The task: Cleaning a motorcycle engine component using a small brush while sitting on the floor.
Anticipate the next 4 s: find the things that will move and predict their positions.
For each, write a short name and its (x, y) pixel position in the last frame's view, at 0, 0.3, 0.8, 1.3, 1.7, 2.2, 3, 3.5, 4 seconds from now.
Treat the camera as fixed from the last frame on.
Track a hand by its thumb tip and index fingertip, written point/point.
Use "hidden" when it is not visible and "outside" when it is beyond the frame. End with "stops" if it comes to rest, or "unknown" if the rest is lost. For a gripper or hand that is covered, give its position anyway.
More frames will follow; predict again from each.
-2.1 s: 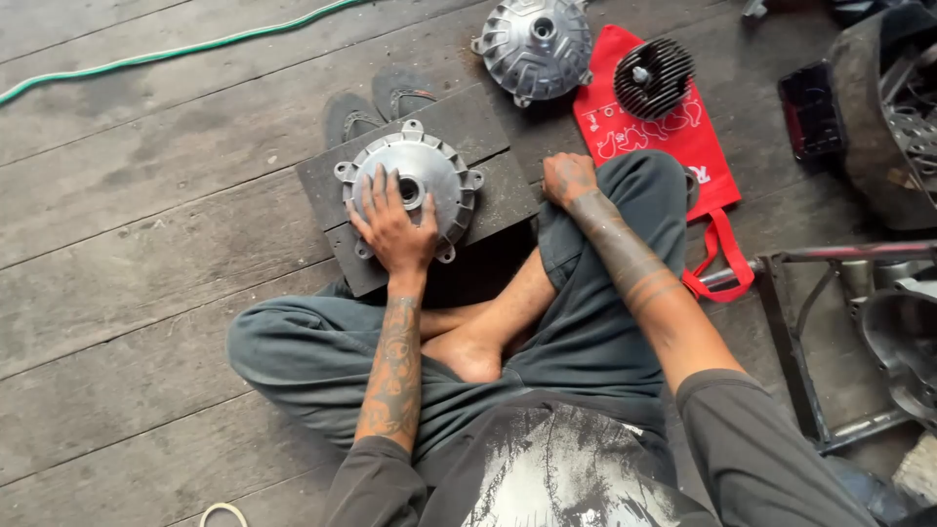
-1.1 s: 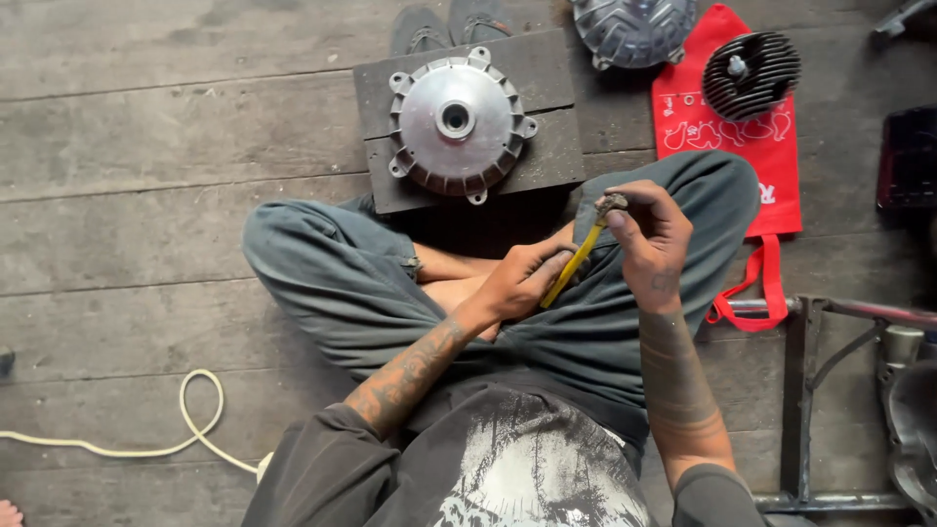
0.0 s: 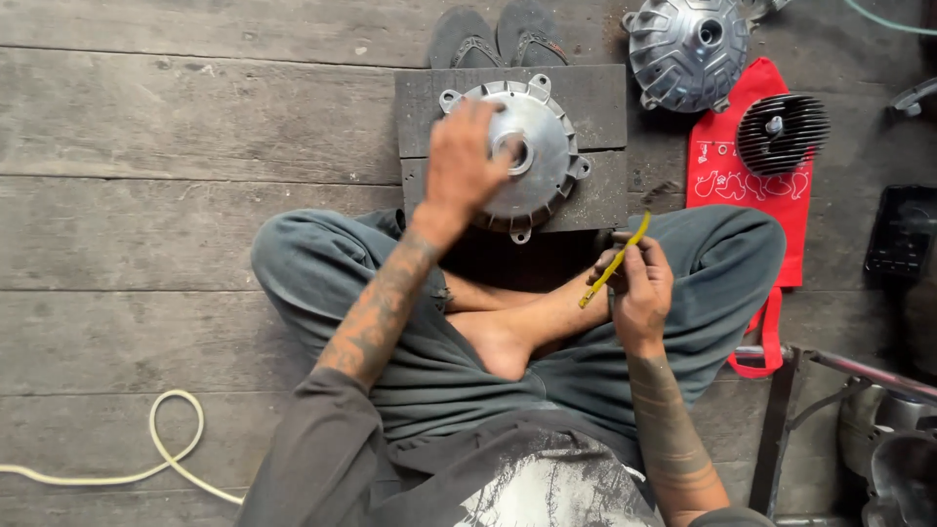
small yellow-handled wire brush: (615, 262) (583, 214) (529, 124) (518, 108) (478, 143) (510, 119) (546, 141) (516, 187) (503, 169)
left hand: (521, 145)/(507, 112) (495, 114)/(475, 80) (467, 96)/(474, 83) (404, 61)/(416, 53) (401, 62)/(415, 54) (410, 67)/(422, 57) (442, 81)/(442, 64) (447, 96)/(450, 77) (438, 87)/(452, 70)
right hand: (632, 247)/(617, 236) (591, 227)/(593, 190) (537, 142)/(531, 114) (529, 122)/(516, 97) (498, 155)/(467, 139) (524, 133)/(508, 113) (556, 158)/(549, 132) (530, 209)/(518, 178) (519, 191)/(507, 163)

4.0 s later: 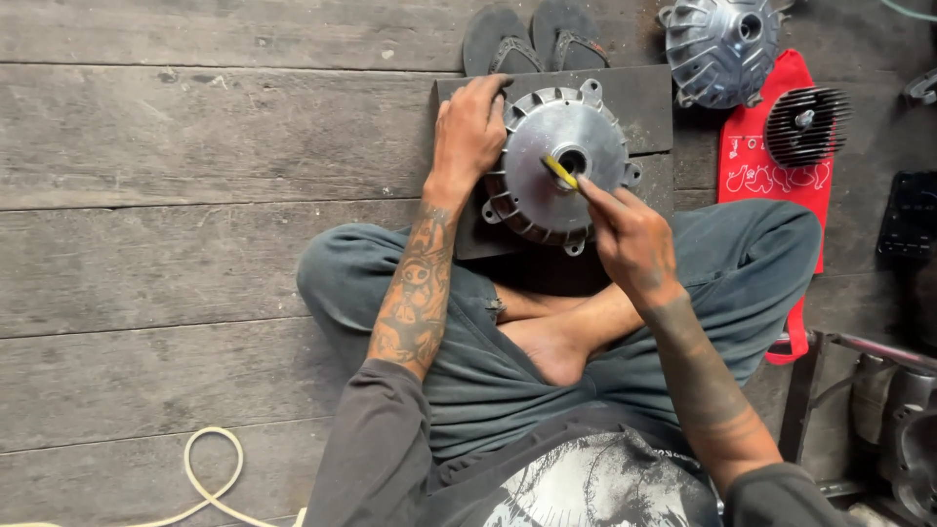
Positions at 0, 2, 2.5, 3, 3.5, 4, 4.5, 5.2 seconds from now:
small yellow-handled wire brush: (575, 184) (645, 212) (632, 204) (684, 141) (670, 138) (692, 124) (692, 161) (658, 163)
right hand: (593, 207)/(580, 178) (646, 229)/(640, 204) (641, 207)/(630, 198) (676, 139)/(677, 138) (663, 133)/(663, 134) (677, 125)/(674, 129) (681, 156)/(680, 157) (635, 164)/(642, 161)

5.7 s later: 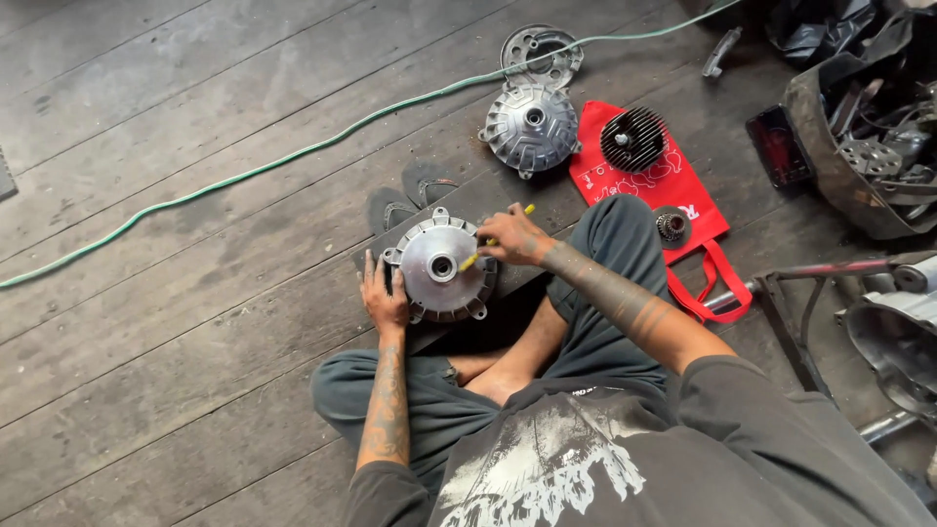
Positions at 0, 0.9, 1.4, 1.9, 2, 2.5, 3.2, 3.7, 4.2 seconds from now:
small yellow-handled wire brush: (490, 242) (489, 242) (489, 253) (498, 249) (497, 251) (490, 250) (464, 257) (459, 253) (489, 265)
left hand: (401, 270)/(384, 255) (423, 269)/(388, 260) (421, 267)/(389, 256) (419, 268)/(389, 256) stops
right hand: (477, 253)/(485, 243) (477, 253)/(487, 243) (476, 261)/(487, 253) (486, 258)/(492, 252) (486, 257)/(492, 251) (490, 250)/(495, 248) (458, 257)/(465, 255) (455, 256)/(464, 254) (478, 265)/(487, 262)

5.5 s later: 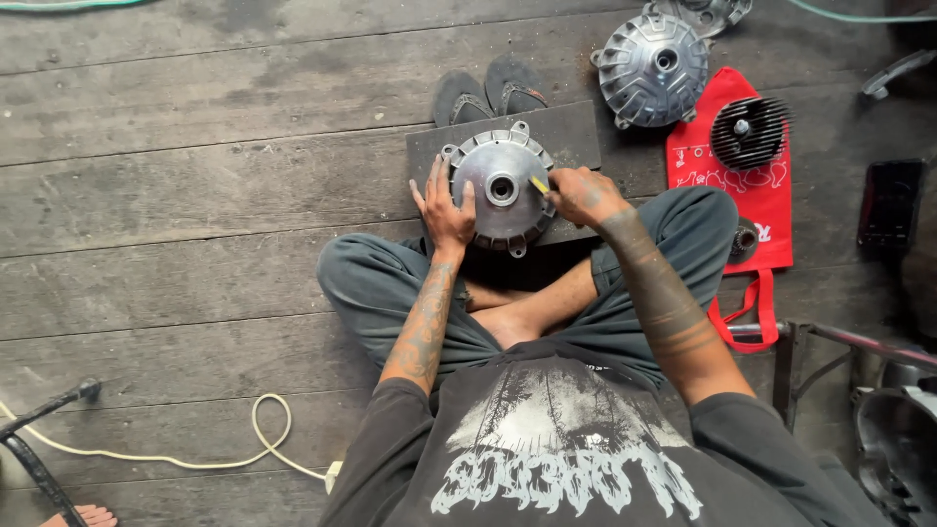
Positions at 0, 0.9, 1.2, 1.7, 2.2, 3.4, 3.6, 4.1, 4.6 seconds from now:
small yellow-handled wire brush: (552, 196) (548, 171) (544, 160) (506, 156) (507, 157) (497, 142) (506, 135) (532, 181) (542, 189)
left hand: (471, 183)/(448, 156) (471, 184)/(448, 157) (470, 184)/(448, 158) (453, 191)/(437, 157) (456, 200)/(435, 161) (463, 224)/(450, 188) (463, 227)/(450, 191) (462, 223)/(449, 189) (471, 220)/(450, 188)
right hand: (548, 188)/(555, 191) (543, 175)/(552, 178) (534, 160)/(542, 161) (487, 159)/(493, 157) (488, 164)/(491, 163) (487, 164)/(487, 167) (497, 158)/(496, 158) (529, 179)/(531, 179) (538, 188)/(541, 191)

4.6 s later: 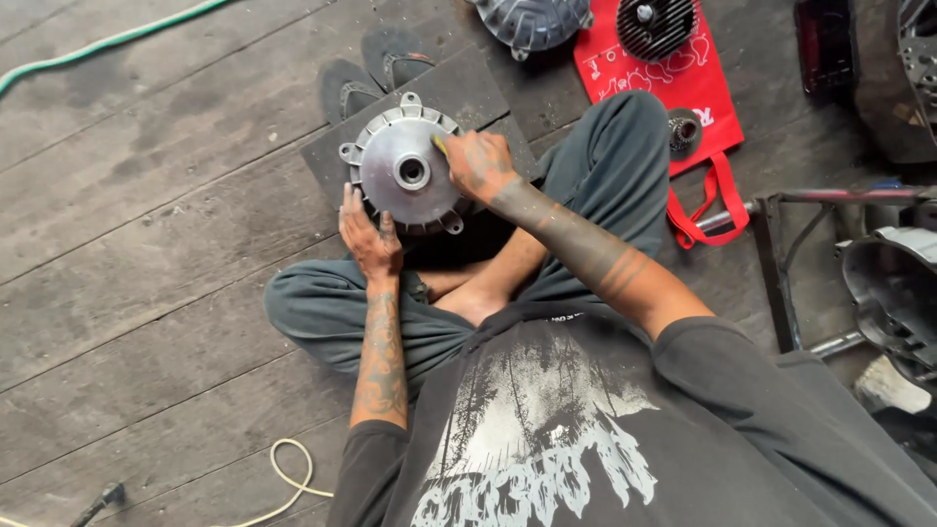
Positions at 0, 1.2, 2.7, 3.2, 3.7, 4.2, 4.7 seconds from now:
small yellow-handled wire brush: (454, 155) (482, 190) (464, 181) (448, 168) (467, 182) (423, 151) (416, 154)
left hand: (389, 215)/(358, 189) (325, 205)/(326, 207) (324, 208)/(336, 211) stops
right hand: (449, 156)/(454, 157) (464, 168)/(466, 170) (445, 166)/(455, 158) (432, 161)/(447, 155) (429, 163)/(447, 162) (395, 155)/(404, 153) (386, 166)/(396, 161)

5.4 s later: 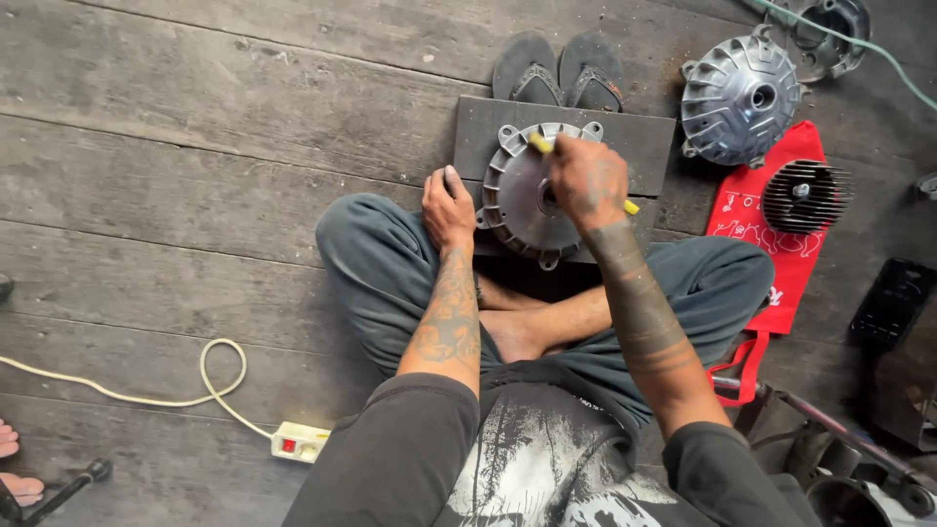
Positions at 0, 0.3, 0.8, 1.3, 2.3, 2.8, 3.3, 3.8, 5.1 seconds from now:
small yellow-handled wire brush: (578, 171) (570, 179) (622, 168) (631, 200) (666, 213) (662, 218) (665, 212) (669, 211) (649, 218)
left hand: (447, 169)/(450, 174) (445, 170)/(448, 174) (446, 169)/(448, 172) (538, 245)/(511, 187) (545, 253)/(515, 188) (543, 252)/(514, 189) (544, 251)/(515, 189) (545, 252)/(516, 189) (553, 262)/(522, 194)
right hand: (545, 164)/(552, 167) (538, 173)/(545, 175) (588, 160)/(595, 159) (623, 203)/(627, 204) (632, 203)/(639, 196) (638, 215)/(643, 208) (633, 212)/(640, 207) (632, 211)/(640, 210) (629, 217)/(631, 211)

